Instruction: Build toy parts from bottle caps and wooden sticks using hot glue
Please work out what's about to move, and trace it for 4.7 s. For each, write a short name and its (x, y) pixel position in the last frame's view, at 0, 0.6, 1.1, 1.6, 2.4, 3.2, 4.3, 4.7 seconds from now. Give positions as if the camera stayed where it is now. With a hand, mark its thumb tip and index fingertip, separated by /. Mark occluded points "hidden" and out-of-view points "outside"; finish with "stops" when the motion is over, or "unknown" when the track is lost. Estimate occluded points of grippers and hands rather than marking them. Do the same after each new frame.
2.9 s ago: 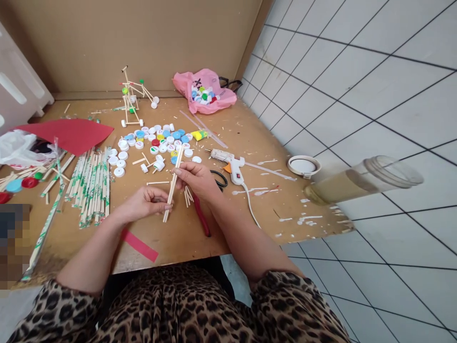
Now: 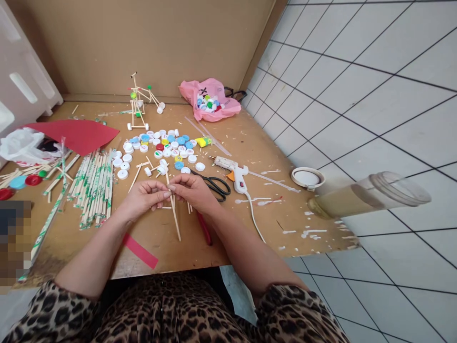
long wooden chopstick: (173, 204) (159, 177) (168, 171) (188, 174) (191, 174) (190, 177) (184, 178) (180, 180)
left hand: (178, 194)/(168, 193) (160, 176)/(154, 175) (154, 173)/(148, 172) (166, 183)/(162, 180) (164, 182)/(161, 180) (163, 184)/(162, 175) (161, 180)/(159, 182) (160, 176)/(141, 156)
right hand: (163, 186)/(169, 187) (178, 181)/(178, 182) (196, 168)/(196, 163) (172, 178)/(174, 178) (173, 178)/(176, 178) (171, 180)/(173, 180) (166, 180)/(171, 181) (167, 182)/(167, 179)

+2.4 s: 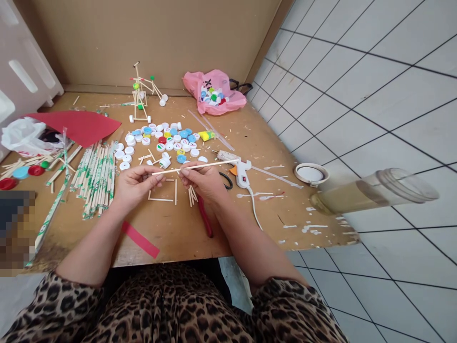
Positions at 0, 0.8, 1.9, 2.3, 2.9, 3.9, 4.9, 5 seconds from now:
long wooden chopstick: (195, 167) (193, 170) (188, 171) (183, 172) (189, 174) (147, 142) (141, 137) (142, 138)
left hand: (167, 175)/(164, 172) (166, 177)/(165, 168) (164, 172)/(162, 175) (164, 169)/(144, 148) (163, 170)/(165, 168) (147, 159)/(145, 159) stops
right hand: (176, 170)/(180, 171) (174, 173)/(177, 172) (170, 173)/(174, 173) (170, 174)/(171, 172) (171, 175)/(172, 173) (185, 162)/(184, 159) (205, 186)/(205, 178) (203, 195)/(206, 182)

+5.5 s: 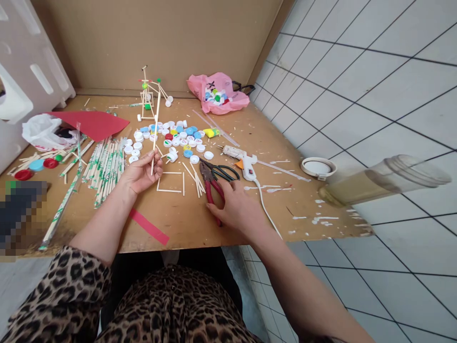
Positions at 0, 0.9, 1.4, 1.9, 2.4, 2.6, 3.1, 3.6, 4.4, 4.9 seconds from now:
long wooden chopstick: (156, 133) (162, 132) (156, 125) (182, 100) (192, 100) (197, 109) (198, 119) (193, 123) (197, 128) (194, 129)
red-handled pliers: (211, 185) (222, 167) (199, 137) (198, 140) (197, 142) (195, 142) (194, 144) (193, 144) (199, 144) (197, 146)
left hand: (158, 152)/(154, 151) (159, 155)/(158, 153) (157, 148)/(153, 148) (169, 126)/(165, 126) (175, 120)/(172, 123) (179, 129)/(177, 132) (177, 134)/(176, 139) (178, 136)/(177, 141) (164, 120)/(167, 133) (171, 140)/(171, 141)
right hand: (208, 202)/(214, 183) (239, 194)/(215, 175) (197, 174)/(182, 143) (194, 175)/(187, 139) (196, 173)/(189, 139) (196, 176)/(187, 141) (196, 178)/(184, 144) (195, 178)/(183, 144) (195, 172)/(186, 159) (194, 173)/(184, 159)

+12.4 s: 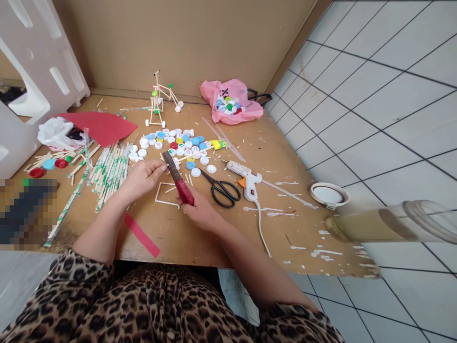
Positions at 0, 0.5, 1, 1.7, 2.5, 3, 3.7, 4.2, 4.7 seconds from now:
right hand: (182, 206)/(176, 194) (180, 207)/(175, 191) (184, 208)/(171, 188) (185, 208)/(170, 190) (185, 209)/(171, 181) (186, 210)/(170, 183) (184, 209)/(169, 187) (184, 210)/(172, 183) (186, 211)/(172, 181)

